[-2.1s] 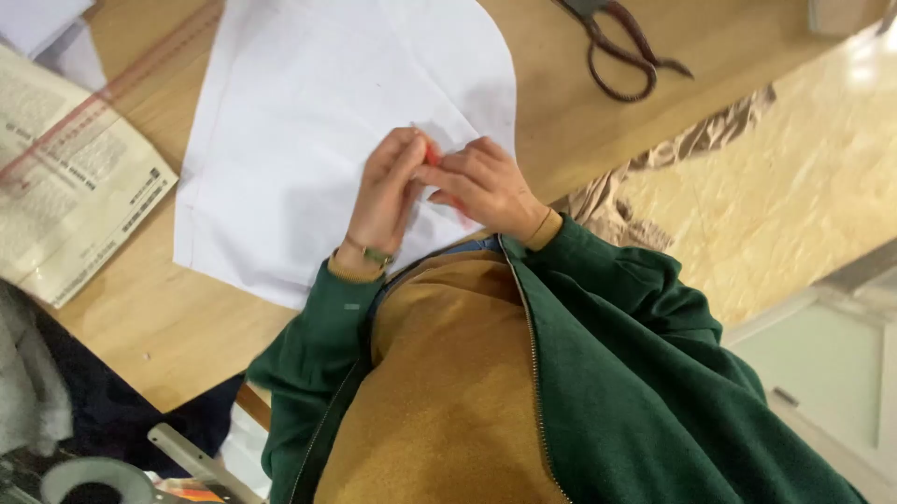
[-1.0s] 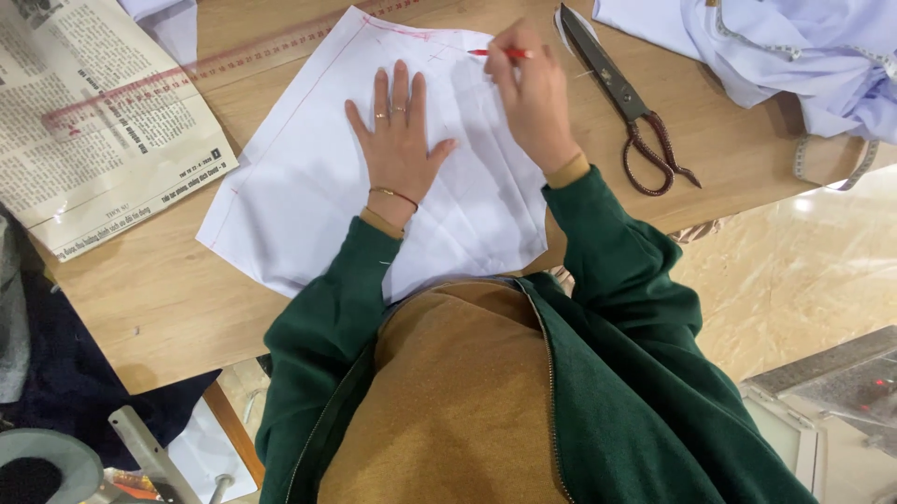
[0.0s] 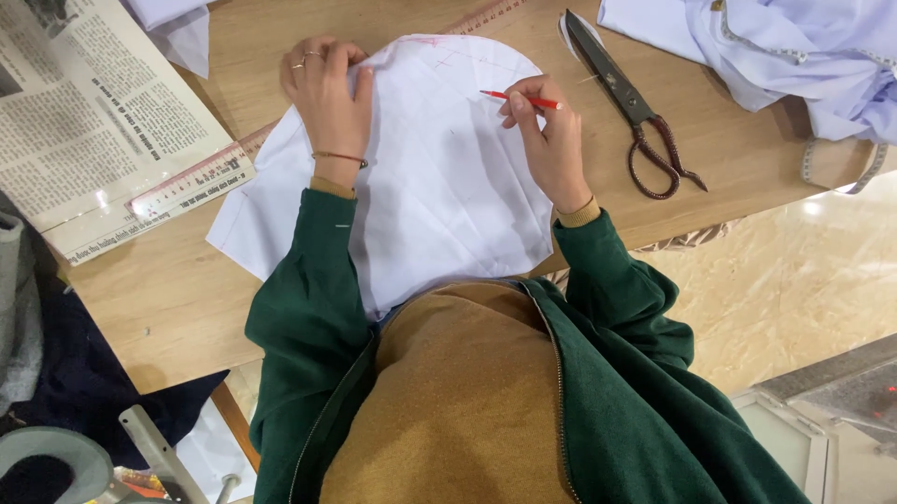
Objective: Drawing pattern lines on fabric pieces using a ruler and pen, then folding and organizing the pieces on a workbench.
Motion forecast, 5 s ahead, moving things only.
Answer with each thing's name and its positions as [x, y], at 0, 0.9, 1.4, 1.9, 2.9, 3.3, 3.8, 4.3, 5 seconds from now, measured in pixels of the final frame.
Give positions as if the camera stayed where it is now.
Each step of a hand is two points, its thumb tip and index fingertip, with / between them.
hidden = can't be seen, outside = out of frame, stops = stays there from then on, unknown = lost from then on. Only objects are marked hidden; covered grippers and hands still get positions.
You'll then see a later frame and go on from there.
red marking pen: [523, 99] [524, 104] [531, 103] [531, 112] [478, 122] [562, 115] [585, 117] [575, 96] [576, 92]
white fabric sleeve piece with red lines: [404, 175] [402, 179] [415, 188] [415, 189] [424, 192] [428, 189] [407, 156] [405, 161] [400, 159]
left hand: [361, 67]/[358, 63] [328, 99]/[315, 95] [394, 182]/[370, 189] [385, 122]/[357, 133] [431, 162]/[425, 147] [410, 139]/[417, 157] [512, 116]/[528, 102] [510, 102]/[539, 84] [511, 103]/[537, 84]
right hand: [518, 93]/[511, 100] [518, 97]/[511, 104] [525, 96]/[517, 105] [526, 106]/[518, 112] [470, 118]/[465, 126] [556, 108]/[540, 108] [584, 113]/[577, 116] [557, 101]/[560, 104] [558, 98]/[562, 105]

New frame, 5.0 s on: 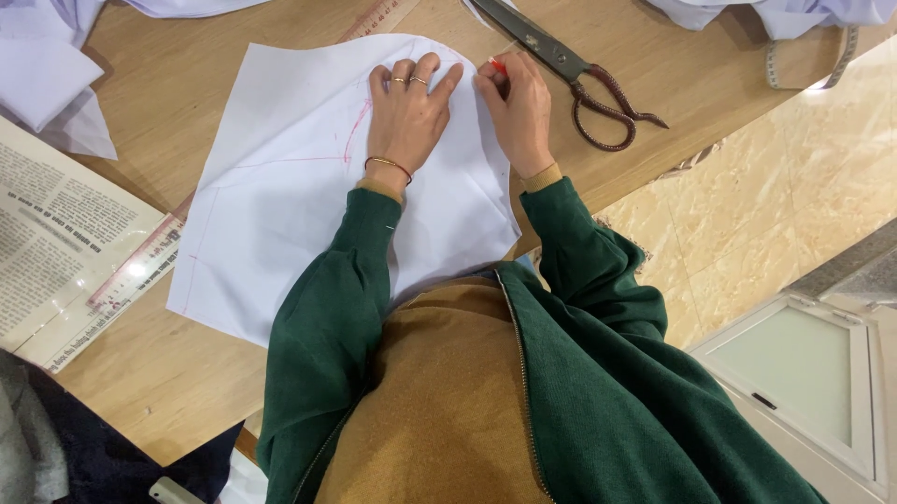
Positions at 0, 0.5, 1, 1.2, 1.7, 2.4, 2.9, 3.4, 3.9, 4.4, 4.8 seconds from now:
red marking pen: [498, 66] [490, 57] [489, 58] [487, 56] [485, 52] [487, 57] [504, 64] [526, 66] [525, 67] [508, 67] [507, 68]
left hand: [435, 94]/[456, 67] [436, 91]/[453, 67] [433, 91]/[454, 67] [435, 90]/[454, 67] [435, 91]/[453, 66] [423, 46]/[424, 39] [410, 53]/[426, 52] [429, 53]/[447, 51] [457, 46]/[461, 57] [439, 57]/[454, 61] [440, 63]/[453, 64]
right hand: [482, 77]/[487, 82] [476, 66]/[478, 71] [475, 64]/[478, 71] [477, 63]/[478, 69] [475, 63]/[474, 63] [475, 66]/[475, 68] [502, 60]/[490, 43] [544, 63]/[507, 57] [523, 57]/[515, 67] [497, 55]/[497, 71] [496, 56]/[494, 70]

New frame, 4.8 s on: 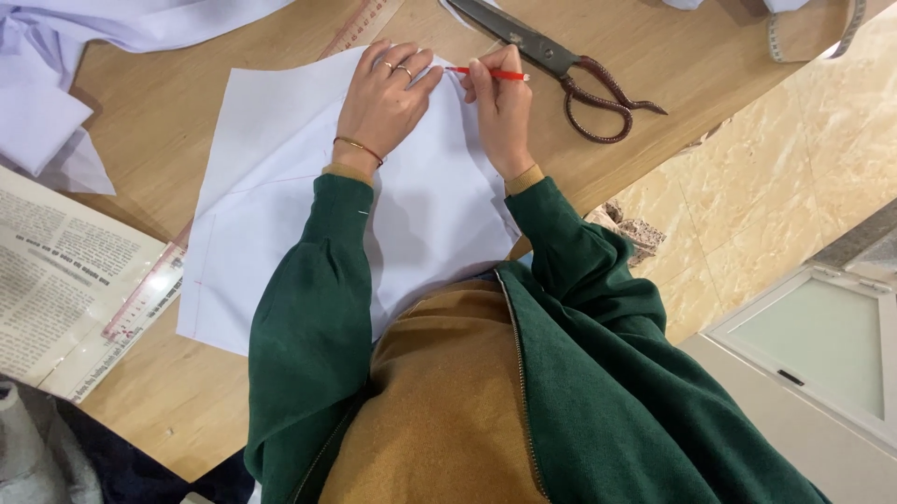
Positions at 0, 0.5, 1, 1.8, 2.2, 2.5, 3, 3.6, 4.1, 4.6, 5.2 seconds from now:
red marking pen: [489, 73] [490, 74] [487, 74] [489, 73] [494, 71] [489, 108] [382, 275] outside outside hidden hidden
white fabric sleeve piece with red lines: [339, 196] [339, 196] [339, 196] [339, 196] [339, 196] [339, 196] [339, 196] [339, 196] [339, 196] [327, 210] [372, 142]
left hand: [421, 72]/[435, 72] [424, 74]/[437, 72] [423, 74]/[434, 75] [418, 71]/[433, 74] [420, 70]/[433, 74] [407, 148]/[399, 110] [422, 279]/[430, 261] outside outside [262, 383]/[260, 378] [314, 225]/[254, 249]
right hand: [476, 62]/[477, 76] [478, 62]/[477, 77] [474, 62]/[475, 80] [477, 60]/[480, 77] [485, 57]/[485, 71] [478, 106]/[459, 102] [424, 327]/[374, 282] [401, 251]/[367, 217] [412, 247]/[382, 201] [419, 53]/[444, 16] [445, 211]/[426, 196]

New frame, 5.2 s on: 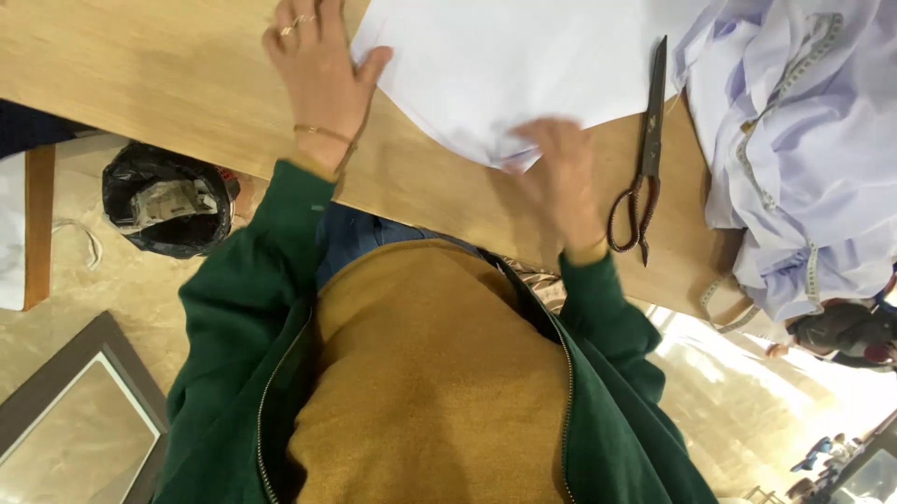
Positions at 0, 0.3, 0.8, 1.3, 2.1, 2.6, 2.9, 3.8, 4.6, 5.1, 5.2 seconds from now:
white fabric sleeve piece with red lines: [512, 59] [522, 62] [501, 75] [360, 20] [468, 43] [478, 59] [465, 56] [468, 58] [640, 33] [488, 92] [479, 130]
left hand: [393, 48]/outside [395, 25]/[382, 42] [407, 34]/[420, 43] [199, 100]/[96, 88] [507, 241]/[510, 239] [553, 158]/[568, 112] [525, 207]/[547, 156] [485, 241]/[486, 233] outside [326, 197]/[339, 190] [325, 167]/[332, 159]
right hand: [505, 161]/[514, 134] [549, 173]/[546, 153] [599, 204]/[601, 175] [663, 138]/[697, 92] [660, 142]/[712, 117] [645, 205]/[673, 194] [678, 192]/[705, 182] [481, 256]/[486, 208] [894, 202]/outside [616, 229]/[605, 206] [615, 223]/[610, 199]

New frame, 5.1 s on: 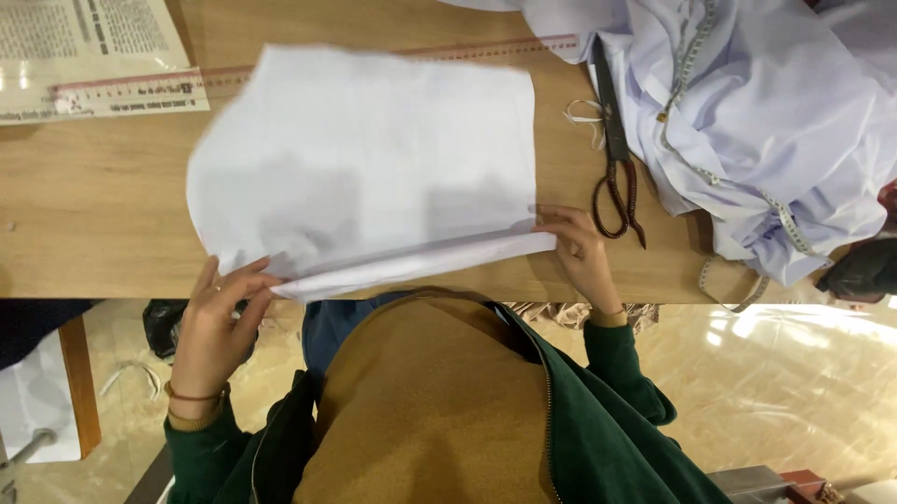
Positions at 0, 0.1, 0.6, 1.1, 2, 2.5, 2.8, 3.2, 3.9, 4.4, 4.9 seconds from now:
white fabric sleeve piece with red lines: [371, 171] [380, 201] [403, 226] [403, 154] [391, 170] [386, 171] [386, 171] [390, 171] [397, 171] stops
left hand: [273, 293]/[281, 285] [269, 268]/[273, 260] [298, 223]/[273, 220] [268, 149]/[250, 169] [248, 202]/[236, 221] [318, 154]/[299, 143] [310, 147]/[301, 151] [314, 132]/[286, 105] [321, 122]/[296, 95] [436, 189]/[432, 140] [440, 187]/[435, 138]
right hand: [557, 240]/[535, 224] [554, 235]/[538, 216] [522, 198]/[528, 203] [545, 135]/[548, 134] [540, 136]/[537, 141] [528, 145]/[533, 151] [526, 148]/[533, 158] [534, 139]/[533, 138] [533, 126]/[554, 97] unknown

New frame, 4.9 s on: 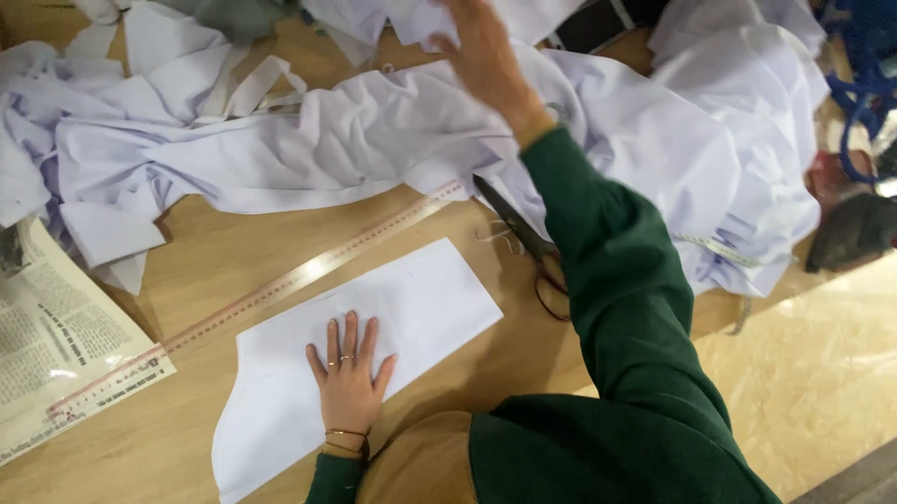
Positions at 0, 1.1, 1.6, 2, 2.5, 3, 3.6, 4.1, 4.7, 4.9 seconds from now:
white fabric sleeve piece with red lines: [350, 353] [350, 353] [350, 353] [350, 353] [350, 353] [346, 350] [360, 348] [347, 352] [368, 336] [368, 334]
small white fabric piece: hidden [396, 386] [376, 417] [368, 469] [400, 458] [320, 409] [290, 394] [310, 376] [320, 371] [318, 360]
left hand: [394, 356]/[371, 321] [382, 392]/[379, 364] [356, 439]/[339, 419] [347, 463]/[346, 444] [376, 476]/[371, 469] [284, 382]/[280, 376] [240, 399]/[238, 410] [259, 393]/[249, 397] [269, 386]/[249, 389] [278, 383]/[249, 386]
right hand: [437, 53]/[433, 22] [411, 424]/[412, 385] [431, 417]/[407, 395] [409, 449]/[392, 408] [436, 417]/[431, 402] [434, 297]/[425, 292] [449, 276]/[440, 259] [425, 275]/[424, 259] [400, 218]/[388, 190] [480, 53]/[488, 27]

